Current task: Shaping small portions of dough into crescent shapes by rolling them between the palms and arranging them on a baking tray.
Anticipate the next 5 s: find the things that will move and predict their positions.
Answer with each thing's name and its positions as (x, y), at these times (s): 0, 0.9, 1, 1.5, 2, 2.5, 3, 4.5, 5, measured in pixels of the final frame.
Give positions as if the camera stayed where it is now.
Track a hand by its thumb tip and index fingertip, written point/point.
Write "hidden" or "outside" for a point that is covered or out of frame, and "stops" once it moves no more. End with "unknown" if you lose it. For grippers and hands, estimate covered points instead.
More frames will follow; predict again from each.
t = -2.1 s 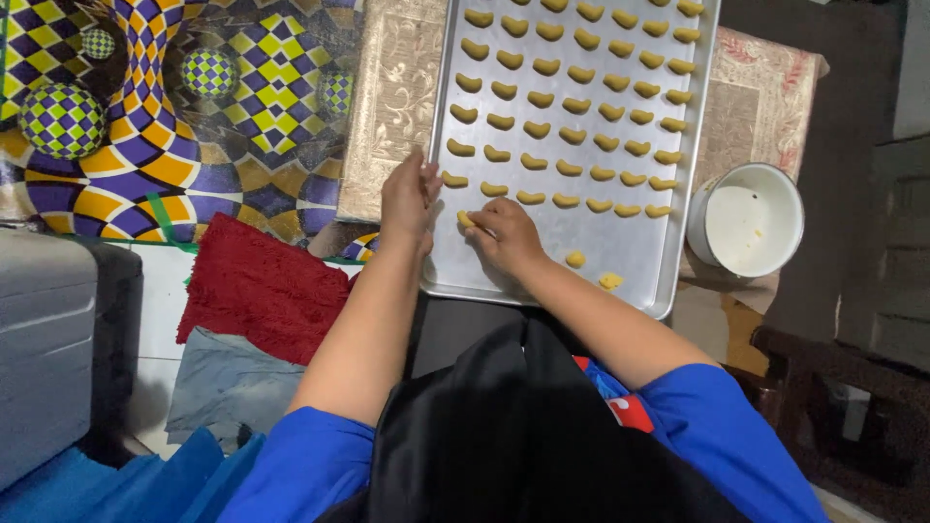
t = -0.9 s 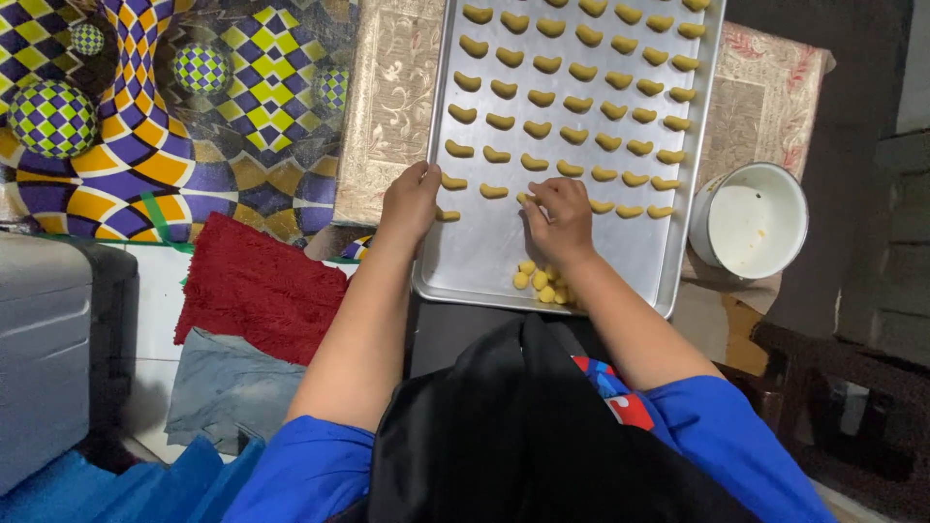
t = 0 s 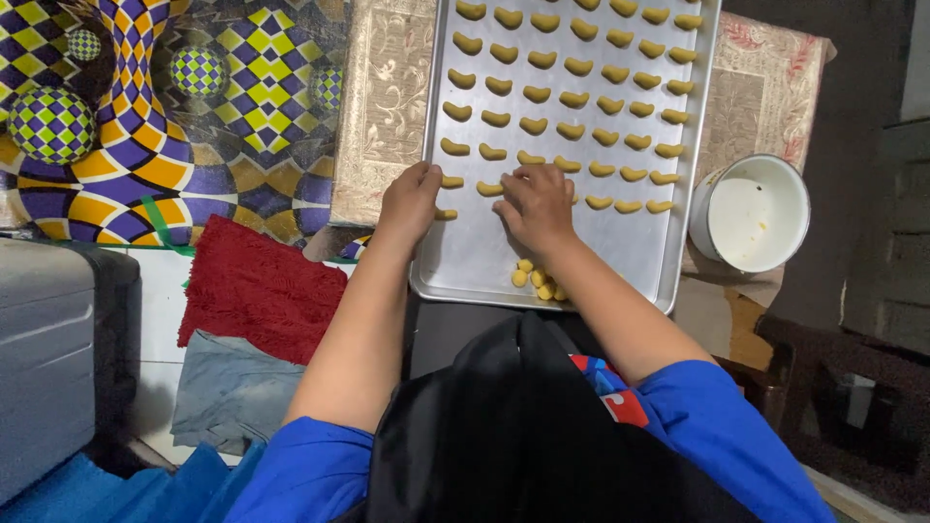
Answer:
left hand: (448, 166)/(435, 167) (478, 186)/(476, 181) (512, 220)/(513, 217) (505, 213)/(533, 231) (444, 189)/(528, 194) (471, 197)/(550, 210) (447, 195)/(516, 201) (465, 197)/(537, 203) (454, 198)/(523, 208)
right hand: (498, 204)/(504, 183) (523, 261)/(521, 249) (523, 274)/(516, 259) (498, 269)/(504, 259) (488, 261)/(511, 181) (484, 260)/(519, 173) (474, 293)/(506, 202) (498, 253)/(527, 181) (455, 302)/(498, 203)

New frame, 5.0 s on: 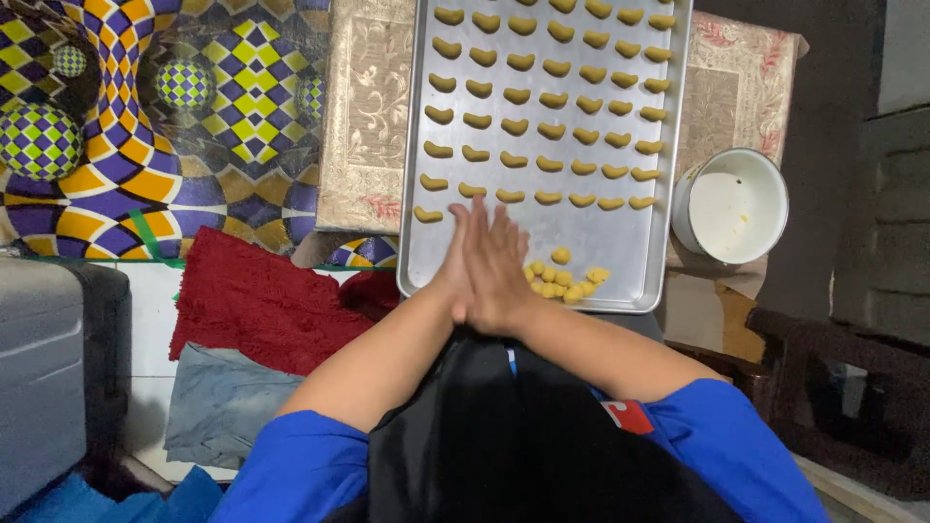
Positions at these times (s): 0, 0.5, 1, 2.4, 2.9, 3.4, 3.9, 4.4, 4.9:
left hand: (439, 197)/(508, 206) (428, 191)/(509, 190) (443, 196)/(531, 205) (444, 189)/(511, 189) (428, 188)/(511, 185) (440, 186)/(527, 195) (453, 196)/(519, 208) (438, 187)/(503, 183) (430, 192)/(514, 186)
right hand: (443, 301)/(482, 201) (462, 262)/(498, 187) (466, 240)/(520, 163) (450, 302)/(484, 205) (462, 265)/(507, 185) (484, 227)/(526, 167) (466, 258)/(515, 170) (444, 288)/(486, 197) (473, 259)/(501, 185)

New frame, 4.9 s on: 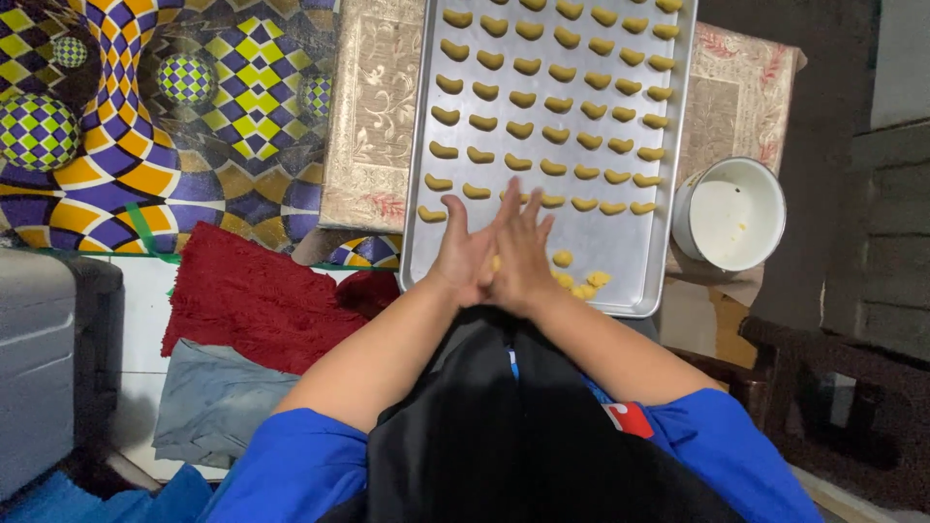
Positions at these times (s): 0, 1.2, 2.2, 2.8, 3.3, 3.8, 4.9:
right hand: (478, 259)/(508, 186) (462, 278)/(503, 192) (490, 240)/(519, 176) (470, 278)/(504, 195) (489, 264)/(522, 175) (480, 246)/(521, 171) (467, 283)/(506, 194)

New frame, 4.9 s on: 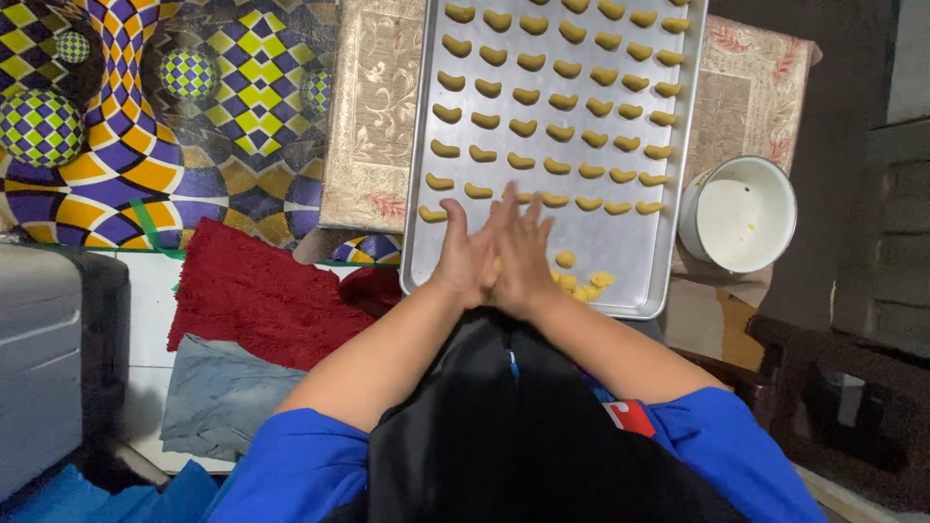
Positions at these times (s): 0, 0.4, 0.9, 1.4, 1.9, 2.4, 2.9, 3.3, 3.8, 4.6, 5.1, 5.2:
yellow dough piece: (497, 264) (497, 262) (496, 258) hidden hidden hidden (497, 260) (497, 262) hidden hidden (498, 246) (498, 245)
left hand: (436, 197)/(507, 194) (437, 198)/(506, 193) (428, 202)/(514, 202) (447, 206)/(518, 207) (460, 201)/(524, 210) (440, 191)/(512, 192) (434, 194)/(512, 187) (432, 195)/(514, 189) (440, 201)/(502, 182) (441, 207)/(517, 197) (428, 203)/(517, 201) (429, 205)/(511, 200)
right hand: (468, 286)/(508, 195) (471, 278)/(505, 197) (492, 243)/(537, 169) (488, 244)/(527, 172) (471, 270)/(510, 185) (462, 304)/(492, 205) (477, 278)/(511, 186) (476, 270)/(504, 190) (493, 267)/(523, 173) (483, 233)/(527, 168) (543, 240)/(524, 186) (512, 252)/(523, 213)

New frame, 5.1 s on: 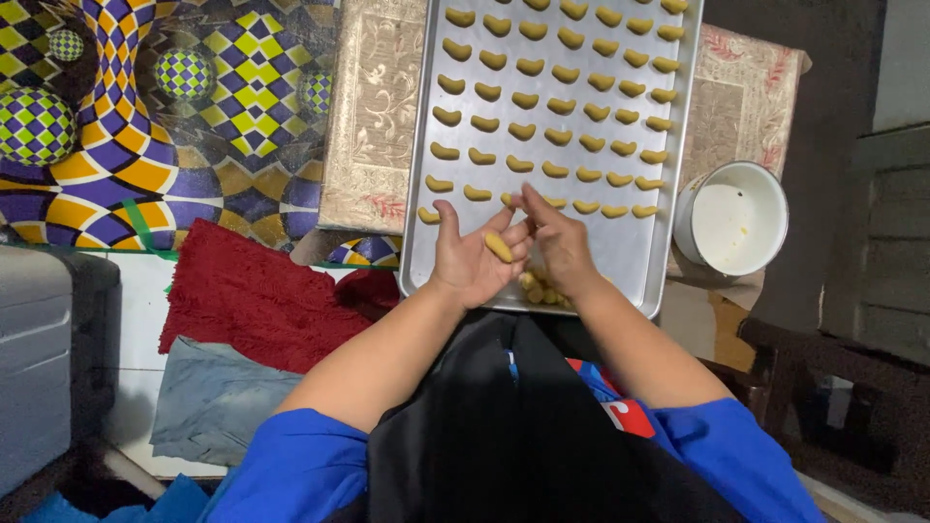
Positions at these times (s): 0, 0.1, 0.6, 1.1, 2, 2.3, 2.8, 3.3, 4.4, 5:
yellow dough piece: (498, 247) (499, 246) (491, 260) (482, 245) (470, 224) stops
left hand: (429, 203)/(518, 202) (431, 205)/(512, 201) (464, 199)/(487, 190) (486, 201)/(488, 197) (397, 155)/(402, 152) (388, 154)/(393, 151) (399, 154)/(398, 151) (406, 157)/(404, 154) (482, 205)/(515, 219) (500, 225)/(511, 225)
right hand: (545, 241)/(526, 187) (512, 252)/(524, 214) (491, 266)/(489, 252) (488, 265)/(485, 260) (473, 229)/(472, 221) (467, 235)/(469, 213) (436, 224)/(437, 213) (475, 239)/(479, 216) (482, 262)/(483, 251) (566, 263)/(566, 257)

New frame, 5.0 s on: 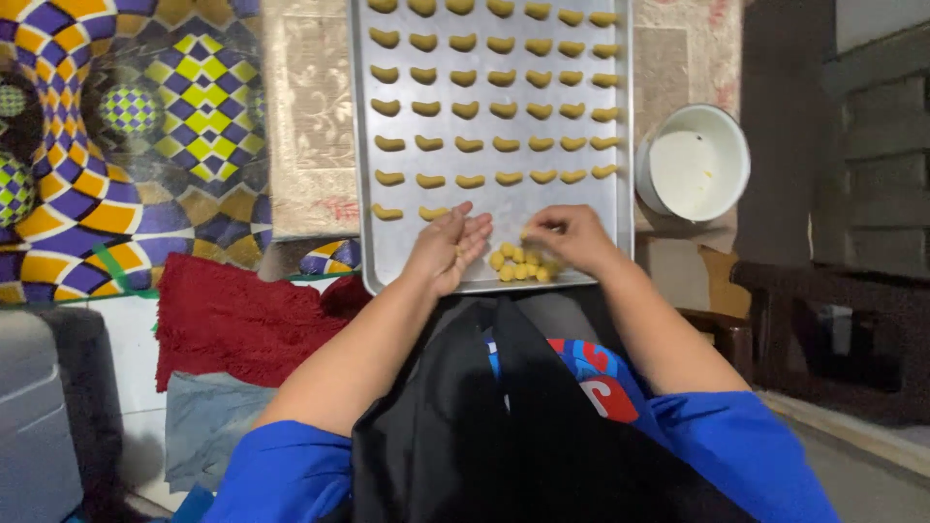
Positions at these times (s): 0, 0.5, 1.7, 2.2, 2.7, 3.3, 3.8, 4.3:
left hand: (456, 207)/(470, 206) (408, 194)/(486, 198) (383, 185)/(465, 176) (398, 179)/(471, 170) (379, 187)/(461, 186) (403, 185)/(471, 182) (385, 188)/(454, 176) (394, 198)/(458, 188)
right hand: (529, 234)/(529, 228) (575, 259)/(565, 223) (442, 268)/(465, 160) (428, 279)/(453, 178) (421, 281)/(451, 188) (416, 283)/(451, 181) (426, 277)/(453, 185) (442, 226)/(475, 154)

